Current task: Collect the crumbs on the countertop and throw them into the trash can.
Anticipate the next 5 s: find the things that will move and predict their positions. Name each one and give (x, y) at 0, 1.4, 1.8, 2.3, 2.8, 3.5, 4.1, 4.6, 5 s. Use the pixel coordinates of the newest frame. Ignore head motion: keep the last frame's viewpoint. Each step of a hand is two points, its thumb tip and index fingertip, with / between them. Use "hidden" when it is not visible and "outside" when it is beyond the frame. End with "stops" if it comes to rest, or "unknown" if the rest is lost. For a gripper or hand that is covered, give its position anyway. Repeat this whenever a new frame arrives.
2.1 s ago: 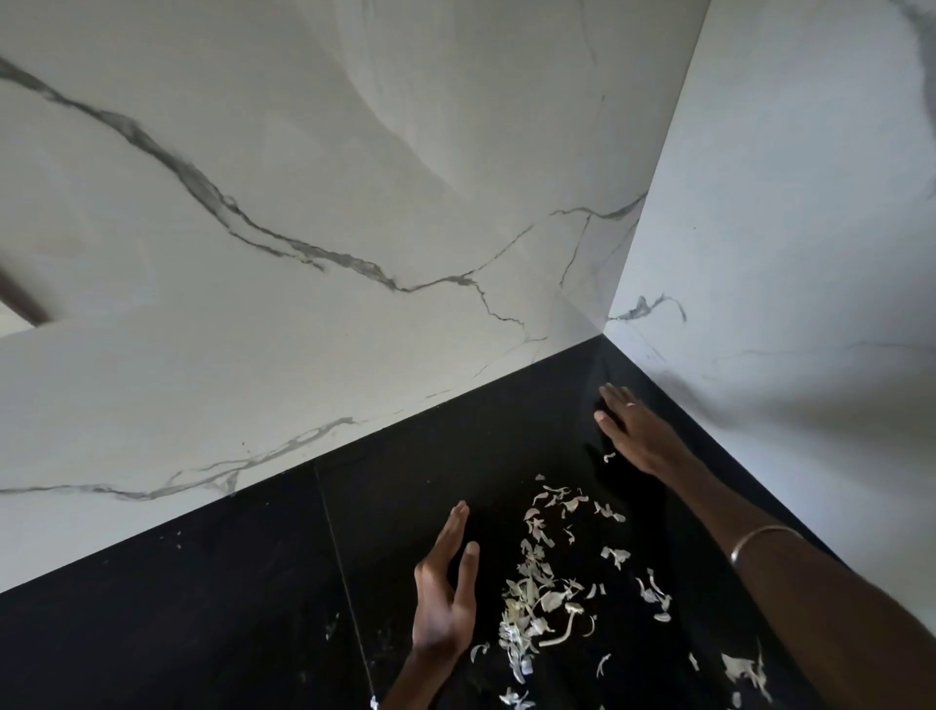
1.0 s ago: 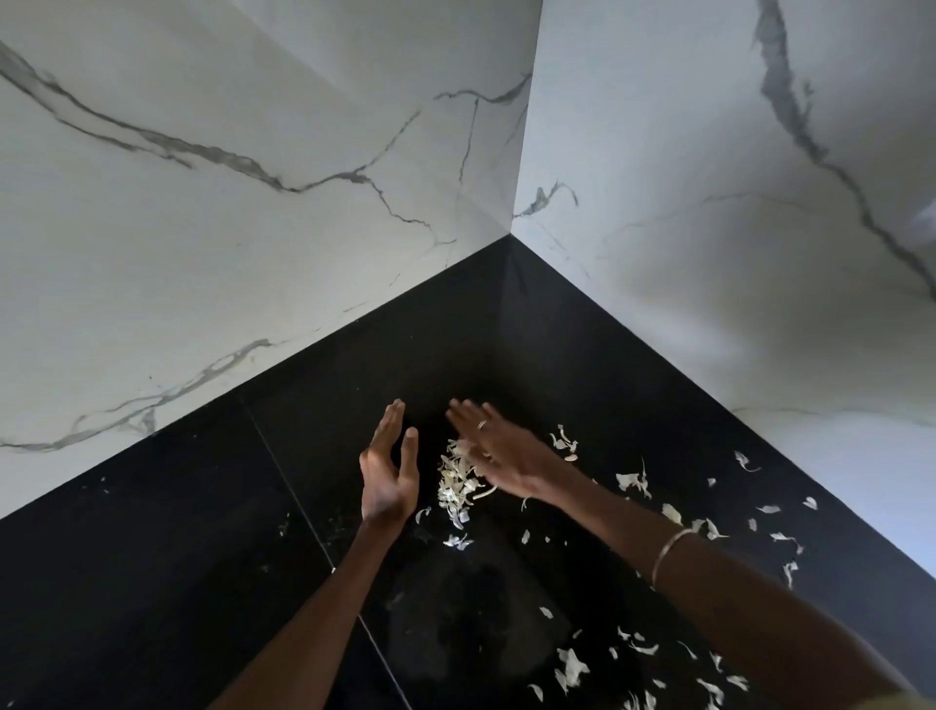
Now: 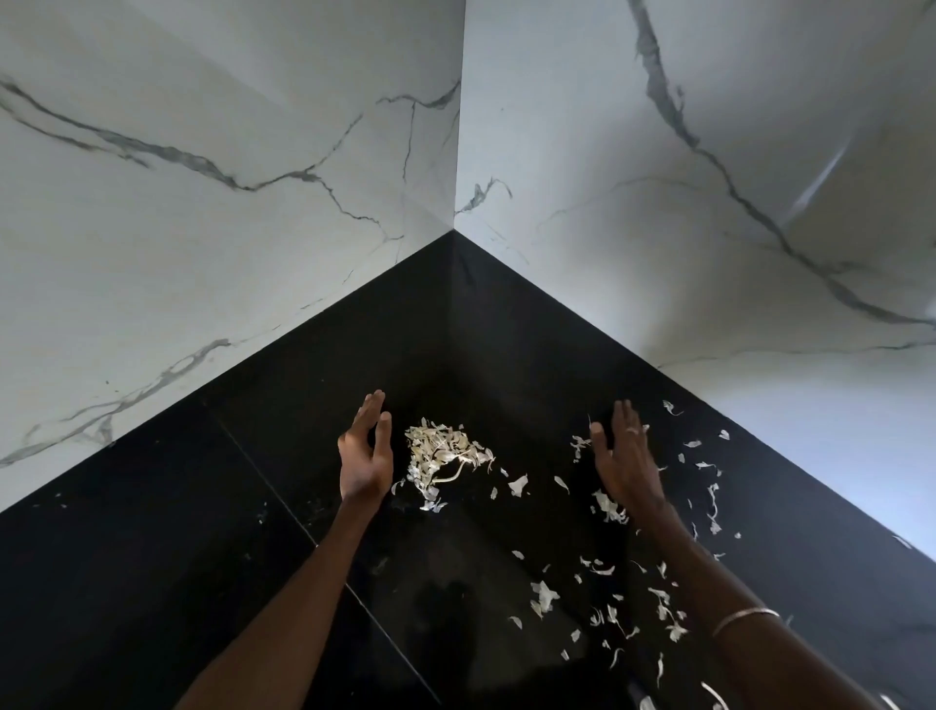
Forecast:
bunch of garlic peels: (439, 457) (413, 433) (419, 441) (441, 452) (435, 456) (421, 475) (391, 476) (346, 483) (343, 481)
left hand: (385, 413)/(382, 395) (383, 429)/(384, 407) (377, 429)/(374, 406) (380, 431)/(387, 410) (367, 436)/(389, 420) (403, 455)/(430, 429) (374, 463)/(401, 438) (328, 462)/(362, 444) (327, 461)/(358, 442)
right hand: (595, 427)/(620, 402) (396, 463)/(444, 389) (403, 446)/(394, 424) (442, 481)/(419, 439) (467, 461)/(449, 455) (416, 481)/(407, 485) (448, 416)/(439, 412) (392, 411)/(390, 381) (409, 483)/(392, 463)

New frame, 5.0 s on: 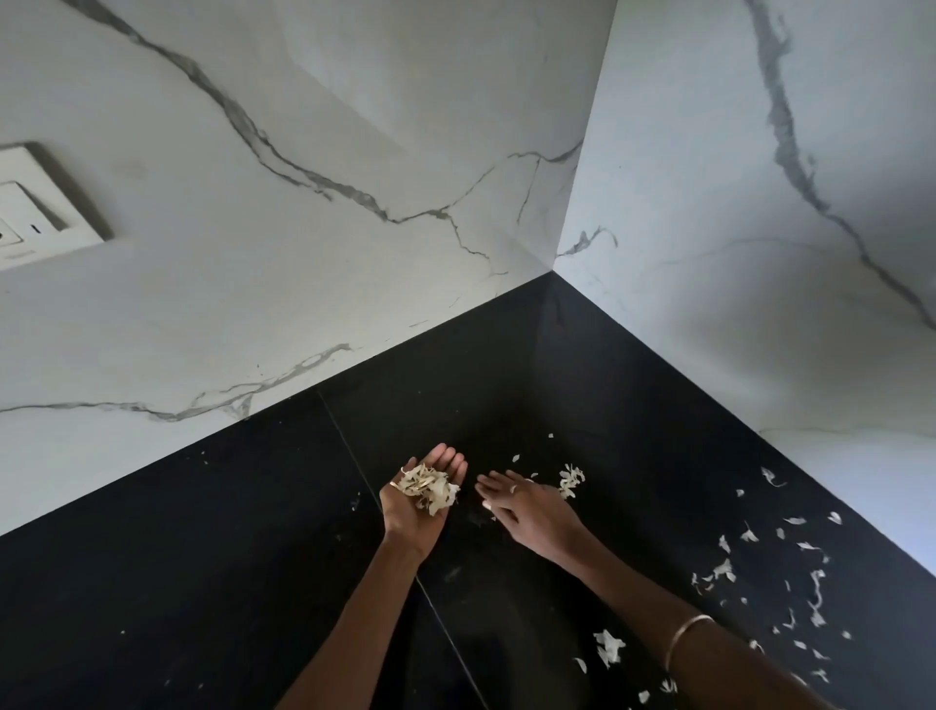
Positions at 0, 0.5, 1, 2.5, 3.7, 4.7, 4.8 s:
bunch of garlic peels: (427, 487) (431, 489) (455, 483) (477, 494) (493, 510) (525, 520) (519, 521)
left hand: (420, 466)/(449, 453) (423, 467)/(455, 452) (446, 462)/(477, 451) (469, 474)/(501, 463) (483, 493)/(517, 483) (505, 511)/(538, 491) (499, 507)/(537, 491)
right hand: (490, 500)/(476, 479) (475, 521)/(468, 484) (519, 470)/(509, 444) (530, 516)/(534, 472) (611, 521)/(590, 516) (556, 509)/(535, 499) (587, 486)/(569, 473)

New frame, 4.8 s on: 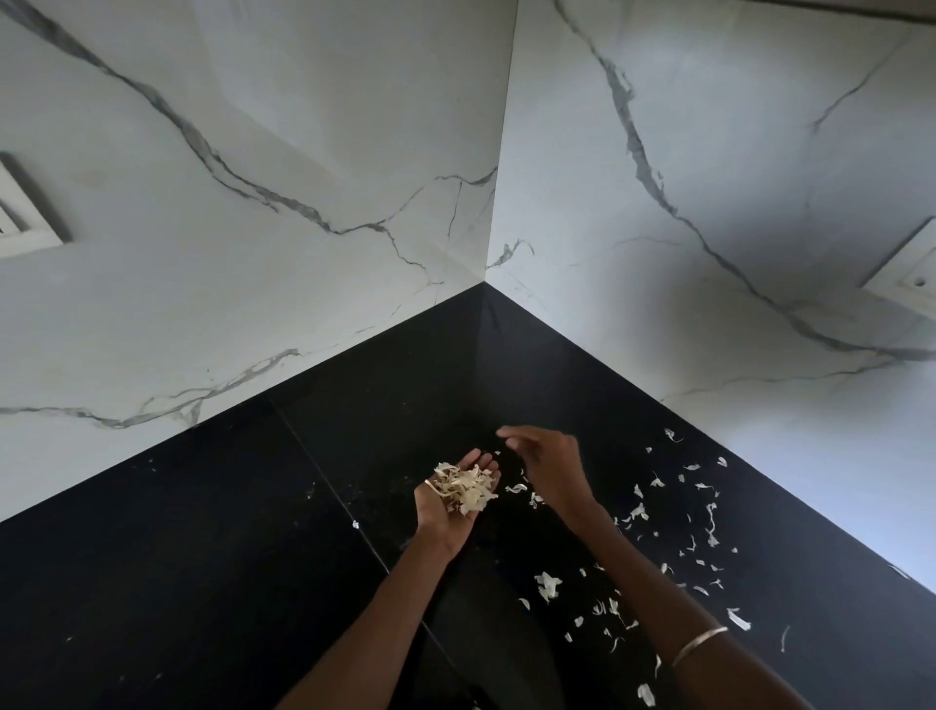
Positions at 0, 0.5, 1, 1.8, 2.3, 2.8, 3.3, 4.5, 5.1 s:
bunch of garlic peels: (462, 487) (403, 487) (418, 496) (435, 491) (420, 499) (382, 505) (386, 507) (493, 510) (528, 515)
loose garlic peel scraps: (673, 527) (673, 527) (673, 527) (673, 527) (673, 527) (673, 527) (673, 527) (634, 561) (631, 569)
left hand: (444, 478)/(477, 460) (387, 478)/(422, 458) (405, 486)/(440, 468) (422, 481)/(457, 463) (406, 489)/(440, 469) (366, 497)/(402, 472) (367, 497)/(407, 476) (481, 499)/(515, 484) (519, 501)/(548, 488)
right hand: (516, 444)/(500, 435) (474, 478)/(469, 450) (589, 527)/(584, 508) (599, 508)/(604, 484) (548, 514)/(565, 480) (374, 588)/(382, 544) (474, 511)/(484, 469) (667, 487)/(688, 470) (634, 463)/(625, 436)

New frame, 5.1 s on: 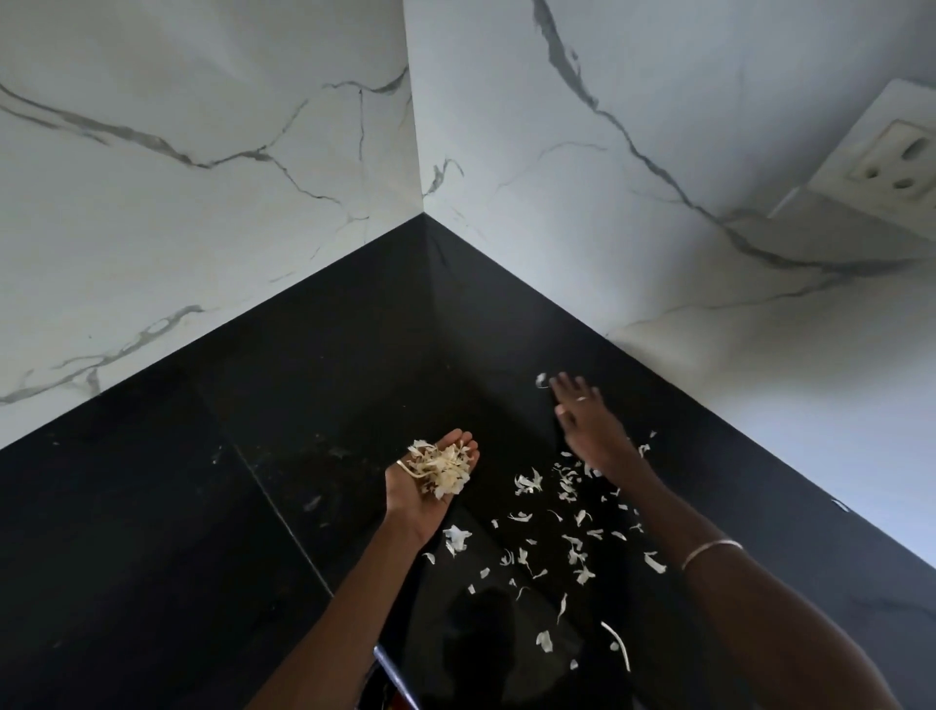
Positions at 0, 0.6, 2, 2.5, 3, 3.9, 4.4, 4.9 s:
bunch of garlic peels: (439, 468) (434, 470) (426, 477) (441, 476) (445, 494) (410, 482) stops
loose garlic peel scraps: (563, 512) (559, 504) (560, 531) (557, 539) (557, 539) (549, 538) (535, 520) (535, 519)
left hand: (428, 455)/(463, 439) (421, 456)/(457, 440) (414, 464)/(453, 447) (428, 460)/(471, 452) (434, 476)/(476, 472) (398, 462)/(441, 459) (407, 459)/(447, 452) (407, 464)/(448, 456)
right hand: (564, 406)/(558, 377) (504, 401)/(506, 368) (651, 507)/(680, 472) (661, 566)/(685, 534) (635, 602)/(688, 593) (495, 567)/(598, 548) (502, 529)/(578, 491) (523, 552)/(543, 497)

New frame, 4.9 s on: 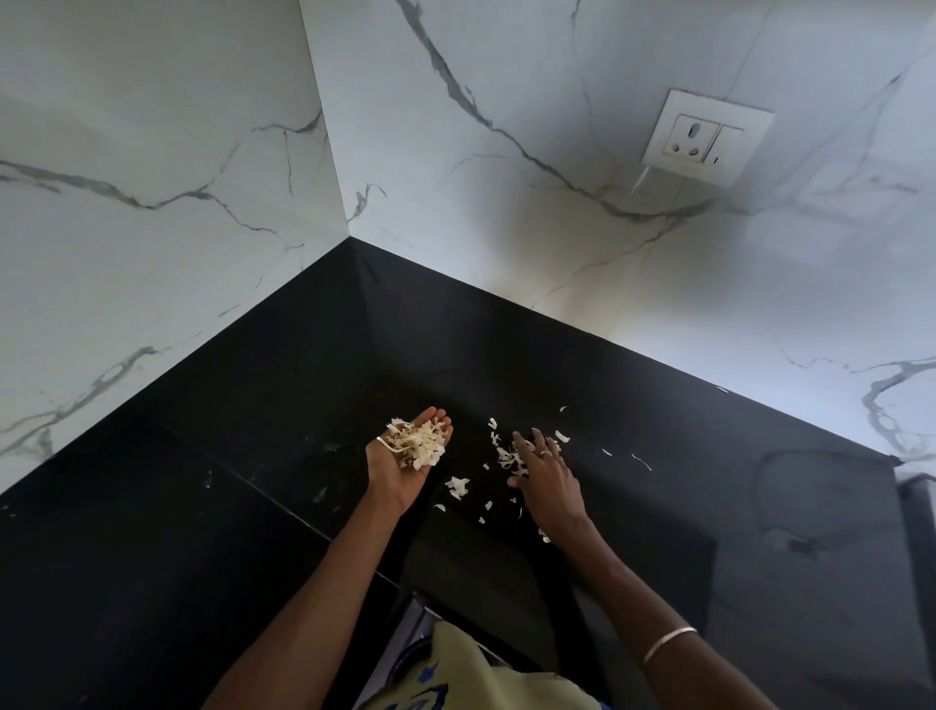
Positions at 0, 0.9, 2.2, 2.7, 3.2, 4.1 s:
bunch of garlic peels: (414, 444) (440, 459) (460, 511) (452, 596) outside outside
loose garlic peel scraps: (515, 457) (529, 474) stops
left hand: (403, 431)/(436, 416) (424, 452)/(457, 433) (446, 507)/(473, 479) (422, 593)/(465, 559) outside outside
right hand: (514, 480)/(518, 433) (493, 447)/(491, 439) (481, 506)/(455, 491) (510, 574)/(480, 565) outside (455, 706)/(441, 708)

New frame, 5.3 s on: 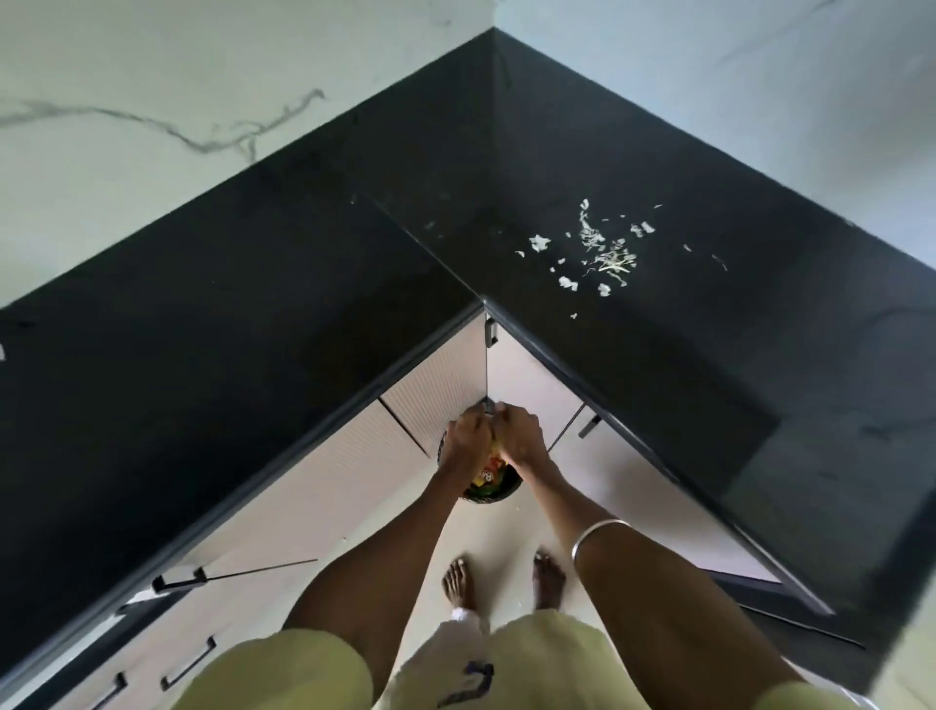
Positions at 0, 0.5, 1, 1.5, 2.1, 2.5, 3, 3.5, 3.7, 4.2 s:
loose garlic peel scraps: (605, 256) (605, 256) (605, 256) (606, 250) (595, 246) (595, 246) (562, 242) (582, 245) (561, 235) (565, 241)
left hand: (480, 415)/(493, 419) (506, 337)/(511, 323) (526, 241)/(519, 232) (561, 222)/(553, 212) (527, 216)/(522, 206) (526, 223)/(524, 210) (525, 223)/(527, 209) (545, 222)/(551, 207) (543, 220)/(551, 211) (535, 215)/(546, 213)
right hand: (503, 407)/(493, 424) (525, 347)/(521, 336) (567, 310)/(618, 263) (613, 253)/(658, 212) (616, 232)/(636, 210) (646, 196)/(670, 178) (574, 243)/(565, 221) (577, 269)/(616, 235) (556, 240)/(590, 212) (558, 277)/(612, 220)

